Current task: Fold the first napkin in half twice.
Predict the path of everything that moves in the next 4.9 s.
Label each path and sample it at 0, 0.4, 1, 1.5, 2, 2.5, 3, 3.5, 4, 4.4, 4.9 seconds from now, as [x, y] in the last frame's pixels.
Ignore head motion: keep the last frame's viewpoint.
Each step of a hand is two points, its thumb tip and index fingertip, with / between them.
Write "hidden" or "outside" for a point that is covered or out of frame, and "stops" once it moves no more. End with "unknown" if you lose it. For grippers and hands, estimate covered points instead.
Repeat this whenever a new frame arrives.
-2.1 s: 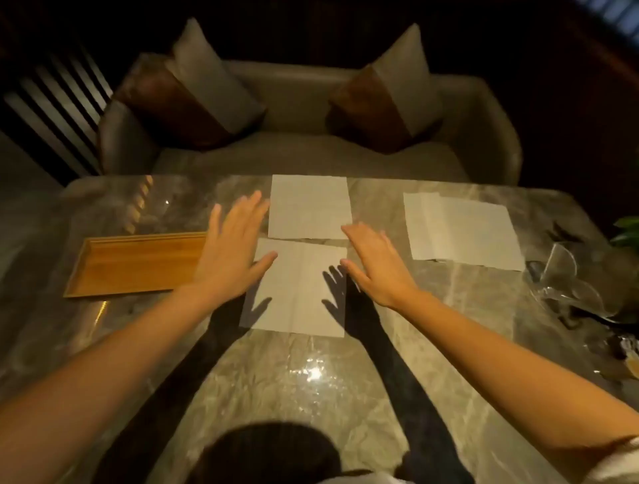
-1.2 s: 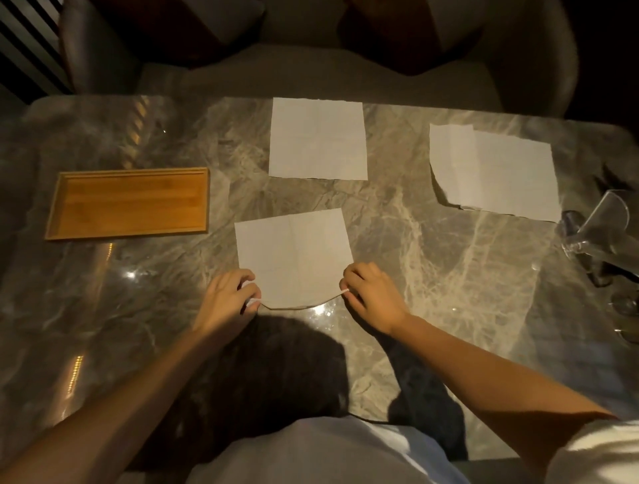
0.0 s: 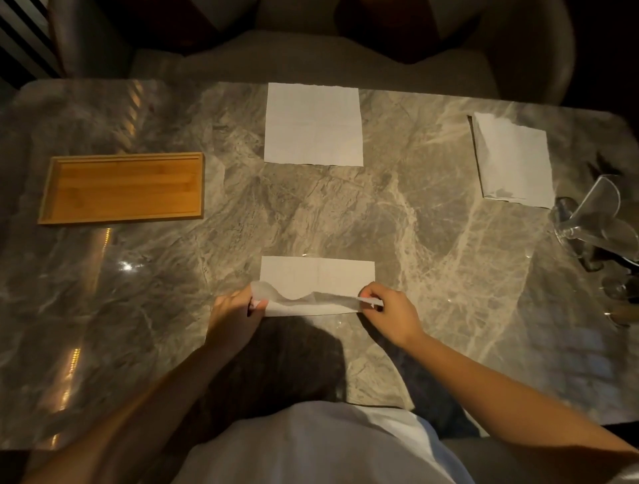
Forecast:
white paper napkin: [316, 287] [319, 291] [324, 297] [327, 296] [327, 292] [328, 287] [331, 285] [323, 284] stops
left hand: [261, 303]/[255, 299] [264, 302]/[263, 289] [266, 294]/[260, 298] [270, 297]/[270, 288] [275, 288]/[275, 271] [286, 294]/[276, 277] [306, 303]/[306, 271] [297, 300]/[314, 276] [318, 306]/[311, 277] [322, 318]/[313, 274] [329, 317]/[317, 271]
right hand: [365, 305]/[362, 305] [368, 307]/[367, 307] [371, 305]/[384, 323] [376, 312]/[381, 301] [380, 309]/[386, 314] [375, 309]/[383, 303] [373, 310]/[384, 304] [355, 285]/[363, 271] [363, 307]/[364, 296] [357, 324]/[361, 300] [350, 298]/[349, 267]

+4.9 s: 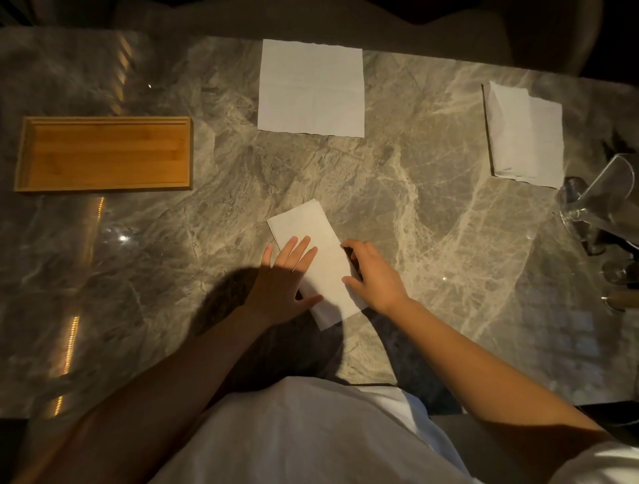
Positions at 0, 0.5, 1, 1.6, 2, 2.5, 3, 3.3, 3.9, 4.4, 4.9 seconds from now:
left hand: [322, 295]/[312, 248] [314, 300]/[307, 250] [293, 305]/[304, 265] [286, 283]/[291, 274] [284, 297]/[283, 291] [287, 276]/[284, 283] [287, 282]/[280, 270] [281, 287]/[288, 265] [288, 290]/[293, 253] [288, 293]/[288, 245] [306, 258]/[304, 234]
right hand: [345, 277]/[345, 245] [360, 277]/[340, 263] [345, 295]/[337, 285] [342, 300]/[327, 273] [337, 291]/[330, 286] [338, 279]/[341, 283] [337, 280]/[346, 270] [337, 277]/[347, 271] [310, 284]/[305, 247] [338, 291]/[338, 244] [335, 266]/[336, 234]

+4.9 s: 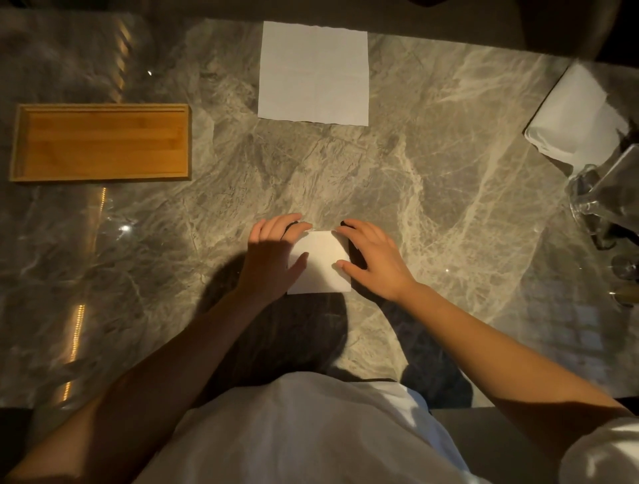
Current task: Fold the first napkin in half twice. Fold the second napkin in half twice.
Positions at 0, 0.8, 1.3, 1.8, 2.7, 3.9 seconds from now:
white paper napkin: [315, 73] [312, 65] [310, 106] [309, 143] [309, 160] [309, 166]
left hand: [307, 251]/[306, 226] [290, 131]/[278, 94] [277, 167]/[274, 149] [278, 206]/[270, 184] [269, 185]/[267, 179] [261, 178]/[251, 168]
right hand: [337, 260]/[338, 227] [348, 121]/[352, 94] [354, 152]/[355, 150] [354, 184]/[353, 183] [362, 191]/[356, 189] [372, 190]/[372, 199]

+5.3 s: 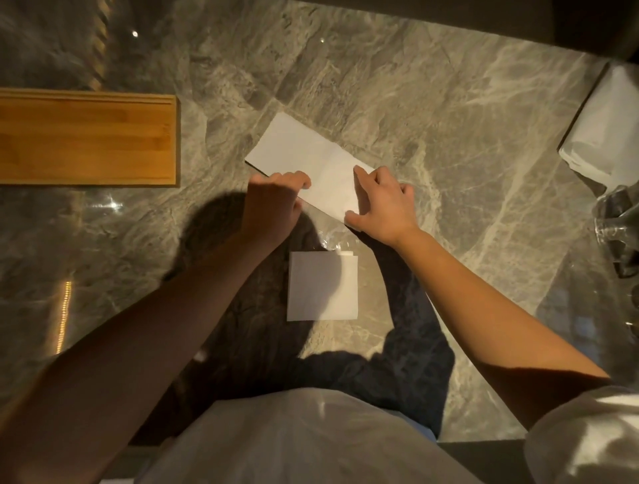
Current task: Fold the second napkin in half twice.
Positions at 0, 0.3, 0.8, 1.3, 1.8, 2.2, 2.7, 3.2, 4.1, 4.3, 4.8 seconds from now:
left hand: [294, 192]/[303, 183] [295, 189]/[295, 163] [279, 195]/[296, 179] [283, 192]/[288, 183] [285, 195]/[285, 192] [283, 177]/[279, 183] [283, 174]/[279, 177] [285, 178]/[287, 161] [299, 191]/[272, 148] [297, 192]/[274, 153] [297, 183]/[278, 164]
right hand: [347, 214]/[356, 176] [346, 194]/[340, 192] [335, 211]/[333, 200] [342, 214]/[334, 188] [351, 203]/[341, 195] [343, 194]/[350, 177] [344, 194]/[346, 188] [340, 187]/[335, 169] [329, 199]/[331, 163] stops

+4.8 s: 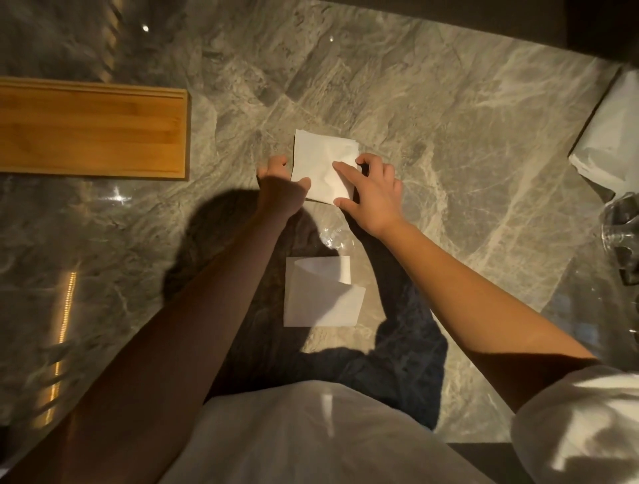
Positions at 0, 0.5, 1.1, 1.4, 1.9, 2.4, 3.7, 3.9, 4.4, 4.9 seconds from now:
white paper napkin: [324, 168] [347, 161] [327, 308] [324, 304] [317, 302] [314, 297] [316, 291] [315, 295] [314, 287] [314, 281]
left hand: [305, 180]/[286, 161] [321, 165]/[325, 175] [299, 308]/[299, 313] [298, 299]/[292, 318] [292, 297]/[283, 311] [283, 289]/[271, 287] [289, 279]/[281, 280] [293, 290]/[280, 267] [294, 291]/[295, 249] [298, 300]/[291, 245]
right hand: [336, 199]/[338, 163] [360, 178]/[367, 173] [343, 304]/[349, 323] [340, 298]/[350, 319] [336, 291]/[352, 295] [340, 298]/[354, 290] [319, 304]/[321, 271] [314, 314]/[327, 263] [309, 314]/[326, 258] [318, 305]/[325, 257]

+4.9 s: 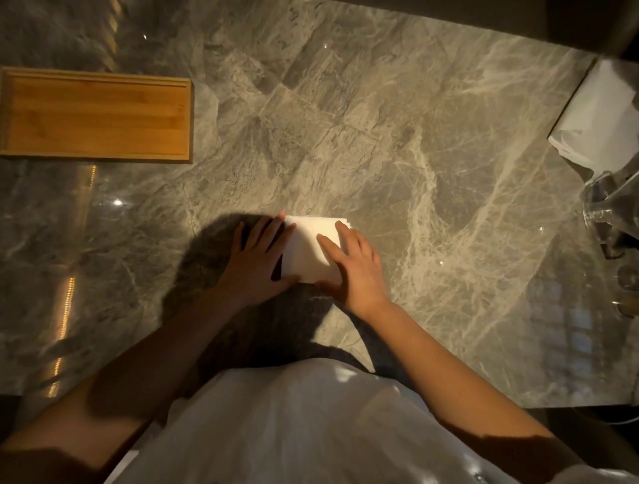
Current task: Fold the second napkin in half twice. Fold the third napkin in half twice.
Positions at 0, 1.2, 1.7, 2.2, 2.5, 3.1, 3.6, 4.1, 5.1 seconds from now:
white paper napkin: [312, 250] [330, 240] [329, 230] stops
white paper napkin: [611, 132] outside [633, 109] [595, 112] [595, 112] [518, 80] [450, 114] [396, 129] [383, 116]
narrow folded white napkin: [591, 108] [628, 96] [617, 78] [588, 82] [588, 82] [491, 58] [423, 103] [476, 136] [477, 137]
left hand: [297, 274]/[290, 223] [353, 226]/[357, 216] [367, 186]/[366, 187] [357, 184]/[358, 182] [347, 185]/[355, 178] [383, 151]/[383, 134] [379, 141]/[365, 118] [340, 158]/[344, 138] [354, 184]/[354, 127]
right hand: [316, 278]/[322, 233] [550, 149]/[571, 135] [586, 107]/[599, 96] [482, 129]/[486, 103] [545, 112]/[585, 111] [466, 123]/[467, 127] [405, 167]/[397, 165] [465, 187]/[456, 191] [423, 148]/[419, 149]

